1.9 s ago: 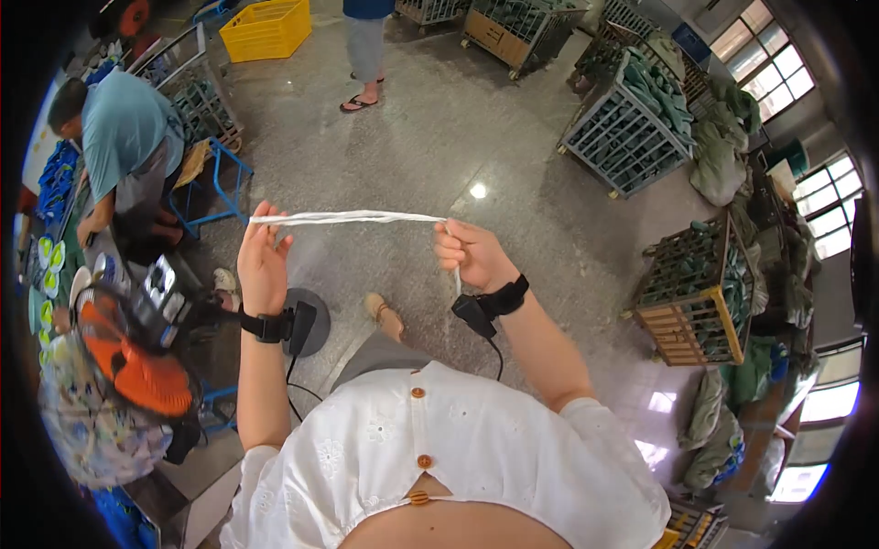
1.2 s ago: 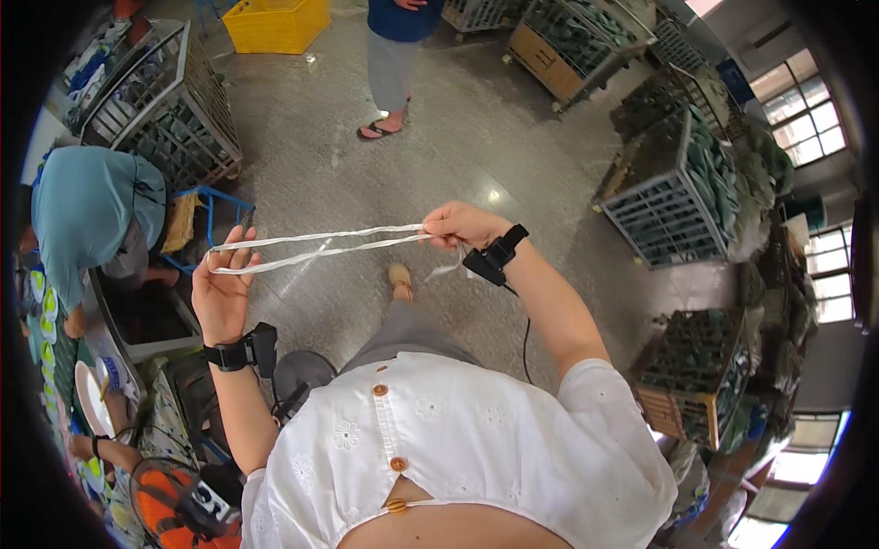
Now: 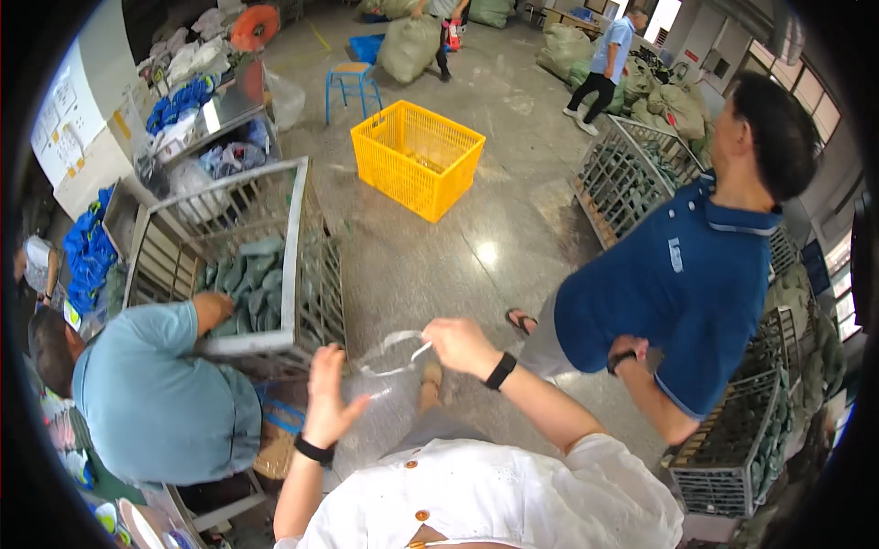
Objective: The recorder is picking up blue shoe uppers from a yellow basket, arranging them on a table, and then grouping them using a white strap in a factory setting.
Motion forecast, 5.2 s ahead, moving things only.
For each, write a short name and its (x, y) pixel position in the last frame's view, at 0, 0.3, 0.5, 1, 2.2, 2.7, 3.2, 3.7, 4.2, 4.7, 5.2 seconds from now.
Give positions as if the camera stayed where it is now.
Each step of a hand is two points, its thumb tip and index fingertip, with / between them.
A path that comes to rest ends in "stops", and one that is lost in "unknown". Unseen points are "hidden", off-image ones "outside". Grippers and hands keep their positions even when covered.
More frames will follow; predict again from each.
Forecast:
white strap: (396, 349) (420, 257) (414, 221) (394, 123) (322, 98) (308, 80) (294, 70) (288, 76) (269, 66) (279, 69) (279, 80)
left hand: (363, 400)/(344, 359) (409, 300)/(409, 288) (407, 238)/(394, 212) (365, 135)/(367, 147) (325, 94)/(321, 91) (305, 81)/(308, 76) (293, 68)/(291, 70) (284, 68)/(284, 71) (269, 65)/(269, 67) (282, 66)/(282, 68) (282, 78)/(281, 81)
right hand: (434, 339)/(432, 339) (439, 234)/(437, 238) (429, 206)/(429, 209) (426, 110)/(420, 111) (322, 104)/(323, 106) (309, 83)/(310, 87) (296, 71)/(297, 72) (293, 83)/(293, 81) (287, 88)/(284, 91) (285, 87)/(282, 92) (292, 74)/(292, 75)

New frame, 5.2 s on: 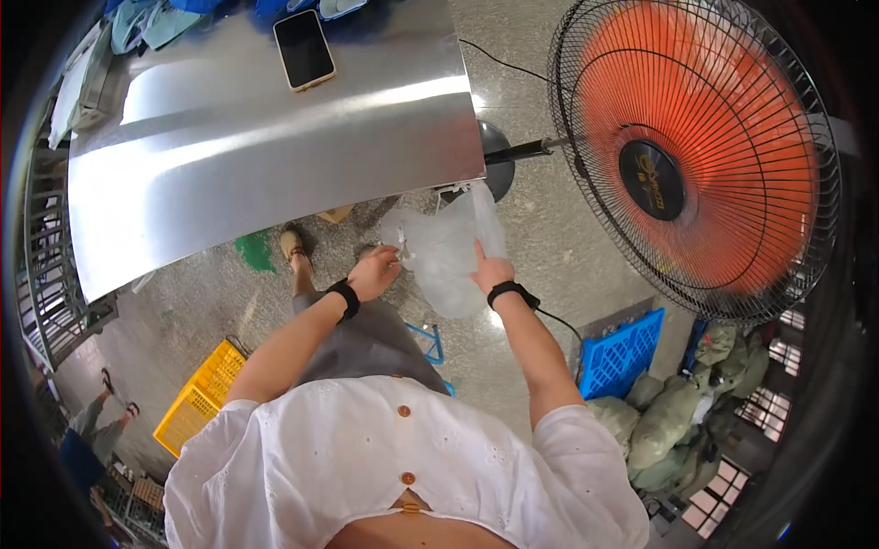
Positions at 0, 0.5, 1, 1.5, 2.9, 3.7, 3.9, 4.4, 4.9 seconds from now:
white strap: (404, 250) (460, 259) hidden hidden hidden hidden hidden hidden hidden
translucent white plastic bag: (448, 254) (455, 245) (422, 237) hidden hidden hidden hidden hidden hidden
left hand: (395, 268)/(395, 259) (447, 264)/(452, 254) (329, 283)/(325, 274) (279, 393)/(282, 391) (274, 433)/(277, 430) (276, 428)/(279, 425) (281, 413)/(284, 410) (246, 427)/(248, 422) (265, 422)/(267, 417)
right hand: (478, 273)/(485, 267) (483, 310)/(480, 301) (478, 286)/(477, 272) (308, 241)/(304, 232) (171, 290)/(174, 285) (202, 355)/(206, 346) (188, 331)/(190, 323) (202, 336)/(203, 329) (191, 322)/(195, 318)

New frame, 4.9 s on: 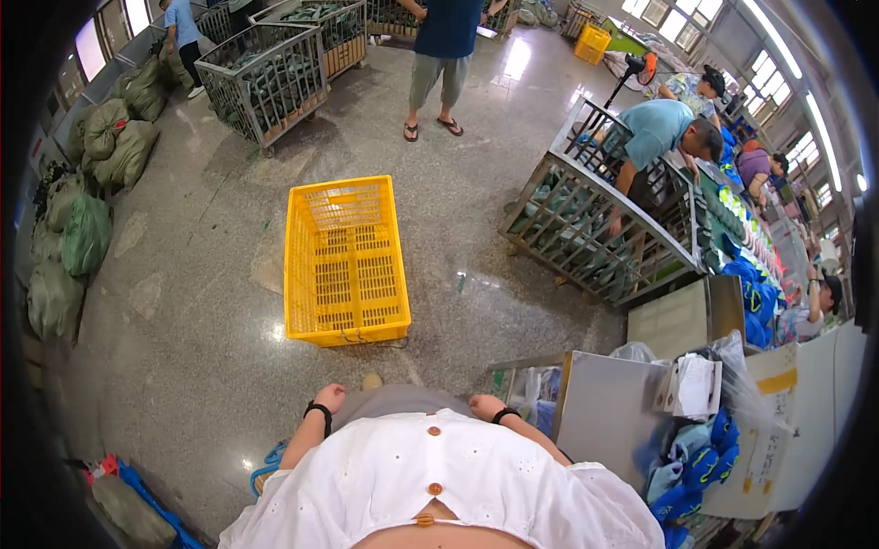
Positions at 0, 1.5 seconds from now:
left hand: (343, 395)/(342, 391) (391, 387)/(388, 379)

